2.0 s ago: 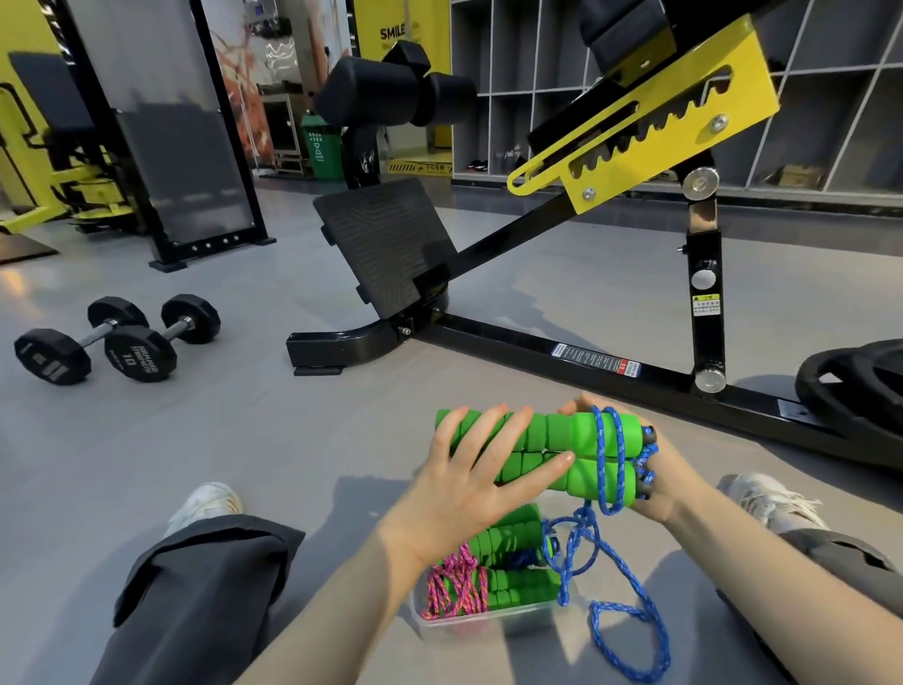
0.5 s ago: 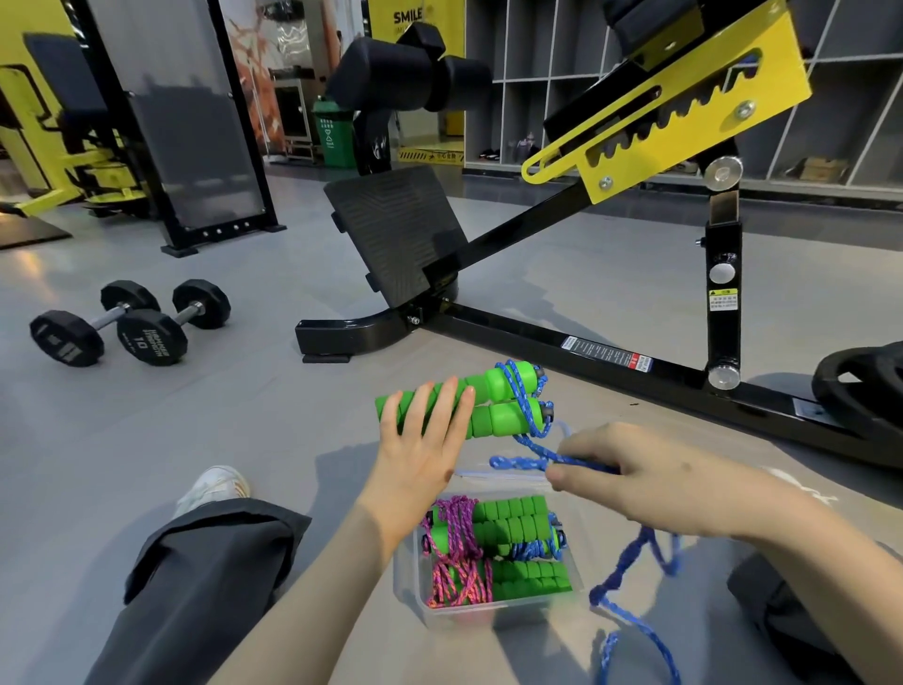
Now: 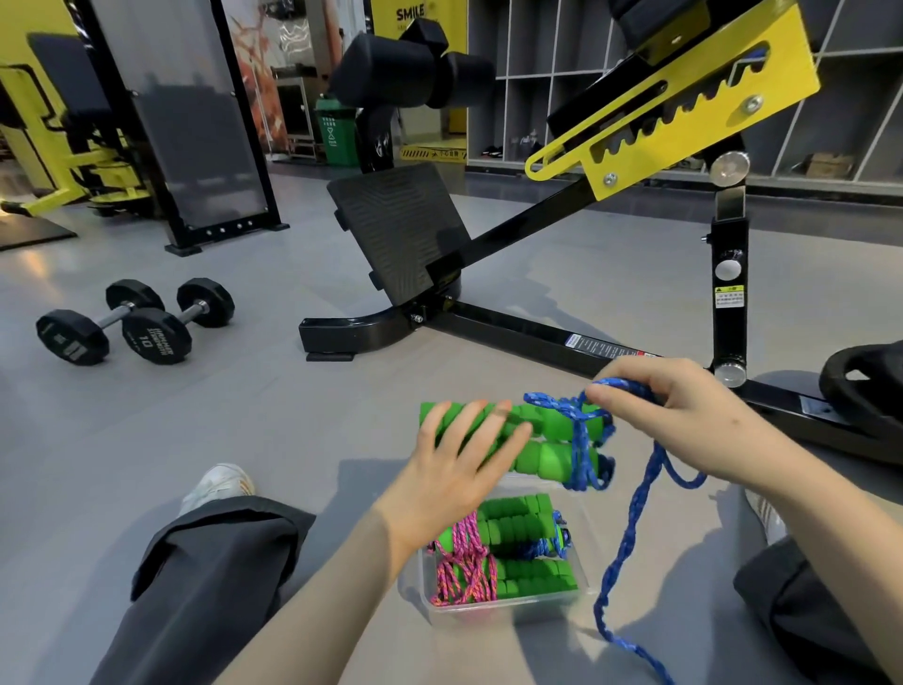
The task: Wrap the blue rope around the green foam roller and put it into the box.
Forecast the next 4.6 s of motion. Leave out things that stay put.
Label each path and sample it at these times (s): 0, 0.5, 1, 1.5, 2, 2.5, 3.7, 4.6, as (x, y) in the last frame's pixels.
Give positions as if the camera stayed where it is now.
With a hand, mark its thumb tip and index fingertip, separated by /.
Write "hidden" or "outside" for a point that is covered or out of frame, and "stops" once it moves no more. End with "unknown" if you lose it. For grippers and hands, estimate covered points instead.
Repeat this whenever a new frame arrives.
blue jump rope with green foam handles: (525, 441) (587, 467) (543, 414) (523, 400) (494, 385) (453, 378) (581, 441) (495, 385)
left hand: (474, 433)/(517, 412) (550, 454)/(585, 443) (473, 417)/(533, 393) (479, 401)/(529, 383) (442, 394)/(499, 365) (416, 400)/(457, 357) (549, 430)/(590, 411) (442, 411)/(521, 365)
right hand: (584, 385)/(591, 409) (618, 377)/(604, 401) (596, 421)/(583, 434) (581, 441)/(553, 454) (554, 453)/(537, 492) (520, 446)/(533, 490) (650, 377)/(607, 404) (526, 454)/(536, 481)

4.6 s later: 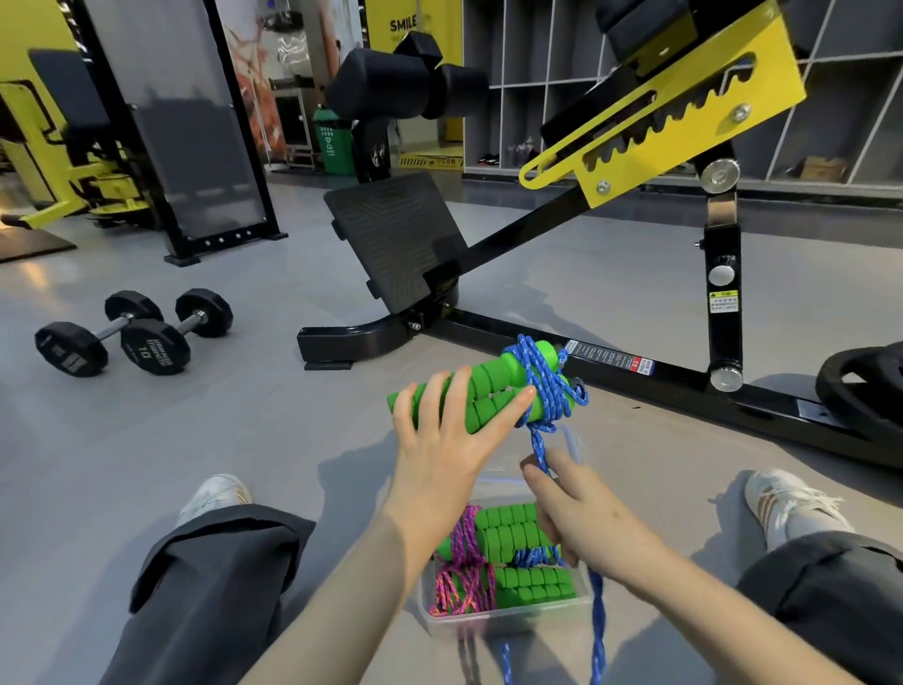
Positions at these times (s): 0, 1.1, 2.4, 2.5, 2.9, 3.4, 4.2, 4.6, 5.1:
blue jump rope with green foam handles: (490, 394) (627, 496) (483, 400) (480, 400) (523, 440) (595, 479) (495, 393) (499, 410) (532, 430)
left hand: (437, 420)/(514, 375) (585, 482)/(656, 497) (425, 456)/(501, 377) (427, 459)/(497, 375) (467, 442)/(529, 399) (561, 457)/(607, 455) (453, 423)/(494, 364) (439, 457)/(490, 387) (496, 479)/(536, 411)
right hand: (521, 463)/(532, 490) (638, 365)/(627, 407) (534, 462)/(566, 499) (530, 488)/(560, 510) (615, 434)/(606, 439) (623, 419)/(614, 411) (532, 481)/(550, 507) (555, 449)/(568, 467) (564, 419)/(585, 433)

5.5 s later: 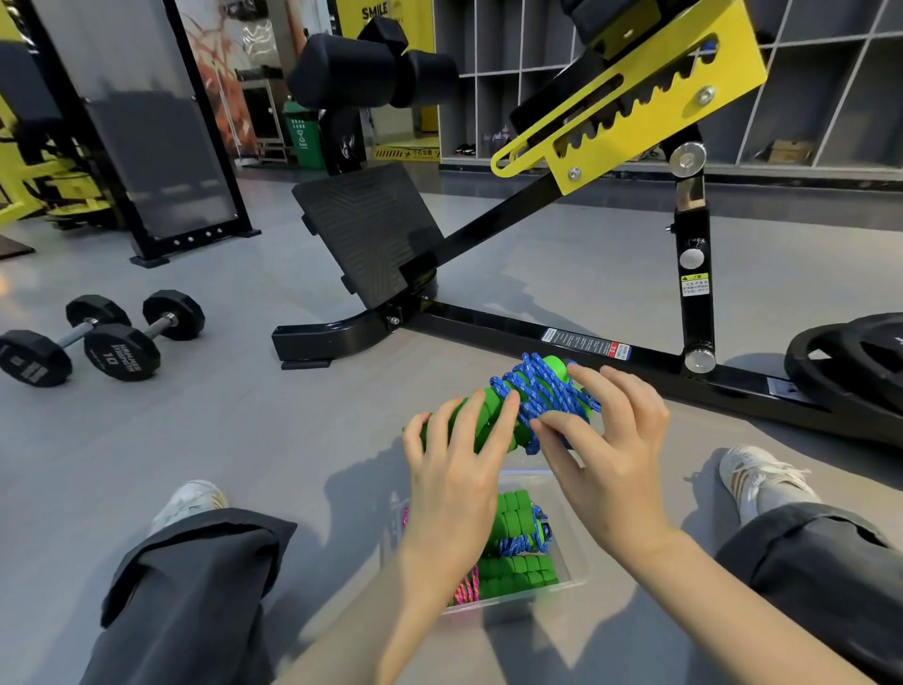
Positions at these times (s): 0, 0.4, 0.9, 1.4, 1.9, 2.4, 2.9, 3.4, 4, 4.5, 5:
blue jump rope with green foam handles: (505, 412) (493, 415) (503, 416) (484, 433) (495, 556) (495, 569) (496, 559) (497, 545) (493, 553) (496, 555) (495, 609)
transparent plastic box: (501, 551) (501, 551) (501, 551) (501, 551) (501, 551) (501, 551) (501, 551) (501, 551) (501, 551) (489, 533) (495, 585)
left hand: (471, 461)/(502, 394) (451, 458)/(495, 396) (467, 449)/(507, 401) (446, 482)/(500, 414) (461, 607)/(511, 536) (494, 571)/(513, 516) (498, 561)/(516, 507) (481, 597)/(507, 523) (503, 567)/(510, 523) (491, 583)/(479, 531) (479, 645)/(465, 628)
right hand: (541, 405)/(549, 408) (523, 414)/(538, 413) (544, 413)/(546, 419) (525, 470)/(514, 419) (545, 565)/(525, 521) (546, 583)/(515, 531) (542, 561)/(528, 532) (542, 558)/(540, 525) (524, 563)/(528, 523) (514, 577)/(517, 531) (521, 646)/(526, 602)

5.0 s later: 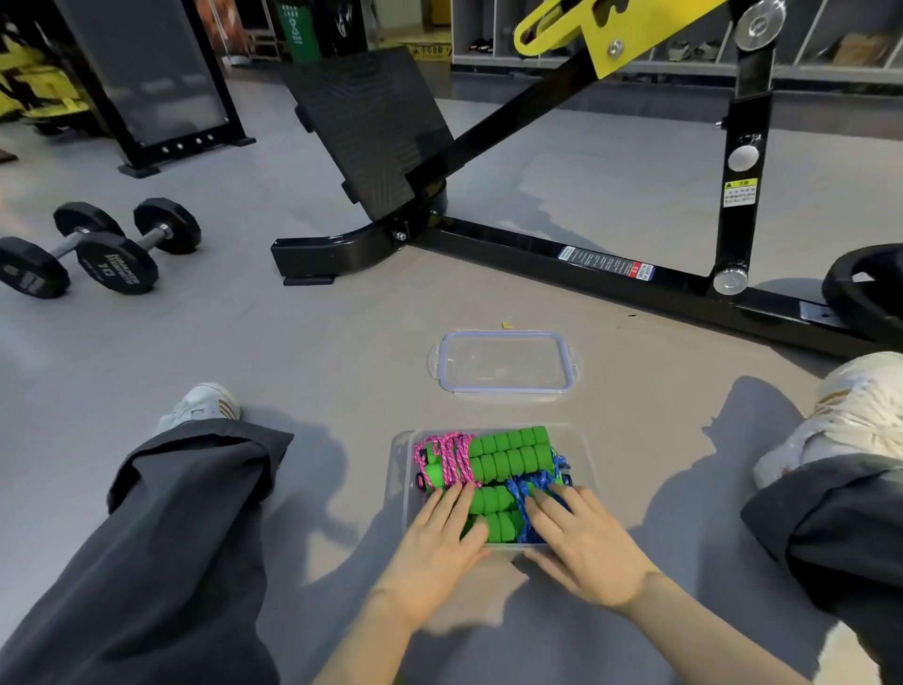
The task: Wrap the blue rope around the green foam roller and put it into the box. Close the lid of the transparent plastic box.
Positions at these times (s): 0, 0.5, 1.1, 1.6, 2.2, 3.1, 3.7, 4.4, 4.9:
blue jump rope with green foam handles: (499, 513) (501, 546) (514, 551) (512, 556) (516, 532) stops
clear lid with blue rim: (505, 362) (505, 362) (505, 362) (505, 362) (505, 362) (505, 340) (521, 493) (510, 508) (505, 512)
transparent plastic box: (499, 491) (503, 519) stops
left hand: (483, 543)/(470, 527) (498, 493)/(469, 478) (498, 493)/(468, 489) (504, 511)/(473, 500) (456, 363)/(446, 351) (417, 348)/(413, 352) (407, 522)/(402, 523) (393, 533)/(383, 514) (491, 519)/(479, 502)
right hand: (524, 545)/(530, 507) (519, 498)/(513, 445) (518, 491)/(528, 499) (519, 484)/(531, 493) (552, 367)/(553, 368) (601, 338)/(601, 342) (650, 490)/(638, 500) (632, 501)/(639, 496) (554, 518)/(554, 464)

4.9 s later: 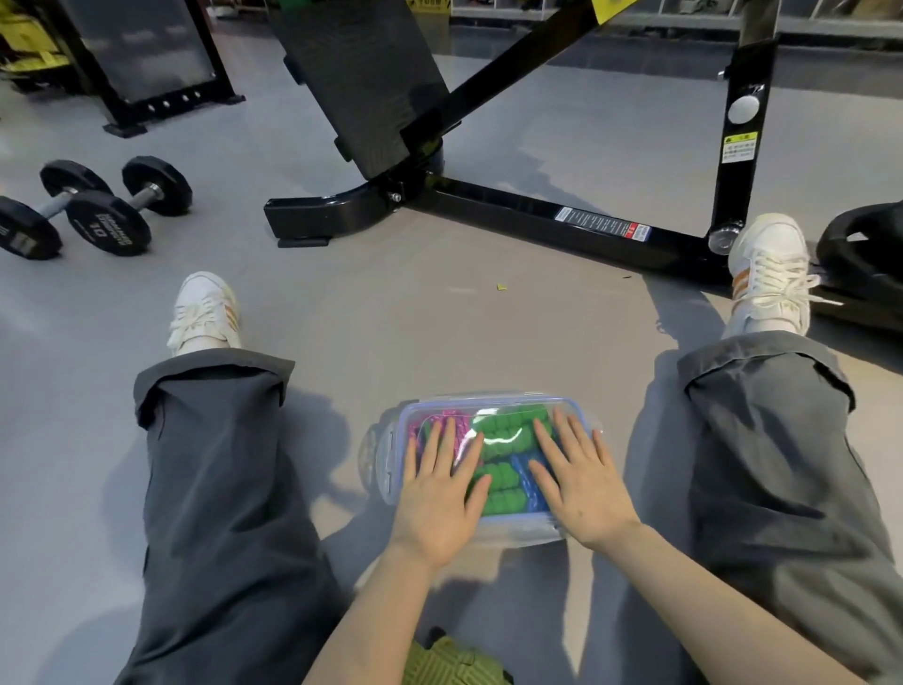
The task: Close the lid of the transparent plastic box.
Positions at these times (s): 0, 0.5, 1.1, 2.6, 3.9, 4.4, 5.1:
clear lid with blue rim: (494, 458) (493, 458) (494, 458) (496, 414) (494, 419) (482, 425) (488, 434)
transparent plastic box: (495, 477) (495, 477) (496, 477) (496, 429) (496, 434) (484, 439) (489, 449)
left hand: (481, 464)/(470, 452) (486, 495)/(471, 465) (482, 525)/(468, 462) (506, 469)/(486, 447) (498, 508)/(482, 454) (477, 454)/(458, 423) (477, 501)/(451, 443)
right hand: (539, 461)/(542, 414) (530, 470)/(544, 455) (540, 508)/(544, 450) (536, 444)/(572, 416) (511, 503)/(520, 450) (514, 427)/(506, 415) (536, 489)/(526, 430)

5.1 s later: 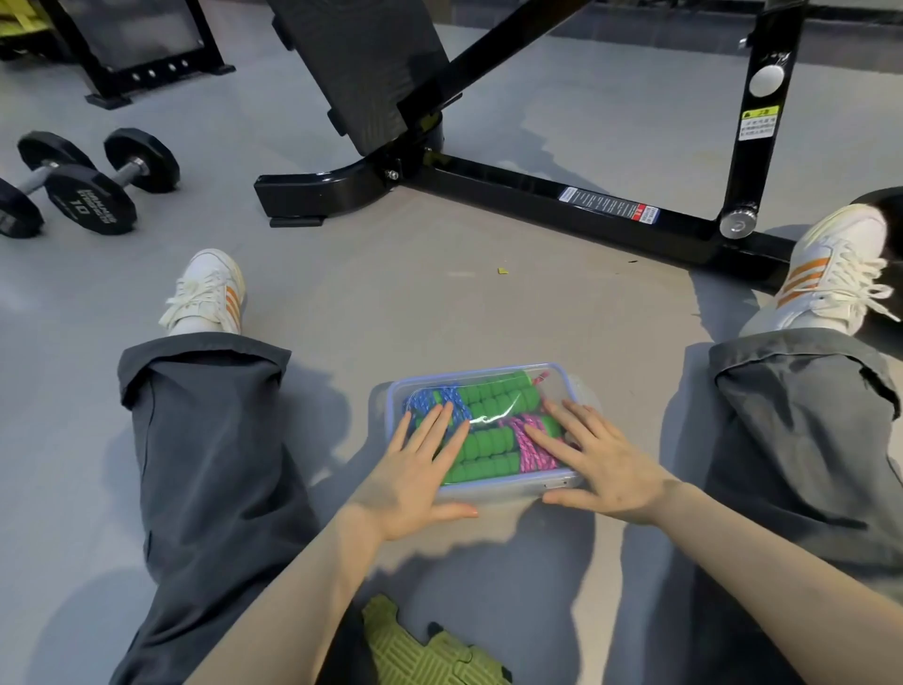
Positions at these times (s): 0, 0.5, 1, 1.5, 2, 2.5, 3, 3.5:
left hand: (477, 495)/(450, 433) (464, 483)/(449, 425) (469, 446)/(470, 400) (511, 508)/(474, 460) (506, 508)/(480, 445) (501, 507)/(484, 446) (468, 486)/(460, 458) (481, 447)/(452, 398)
right hand: (538, 483)/(528, 421) (531, 466)/(537, 423) (515, 494)/(507, 441) (527, 501)/(517, 429) (531, 501)/(519, 432) (525, 491)/(521, 435) (526, 458)/(523, 418) (565, 410)/(572, 393)

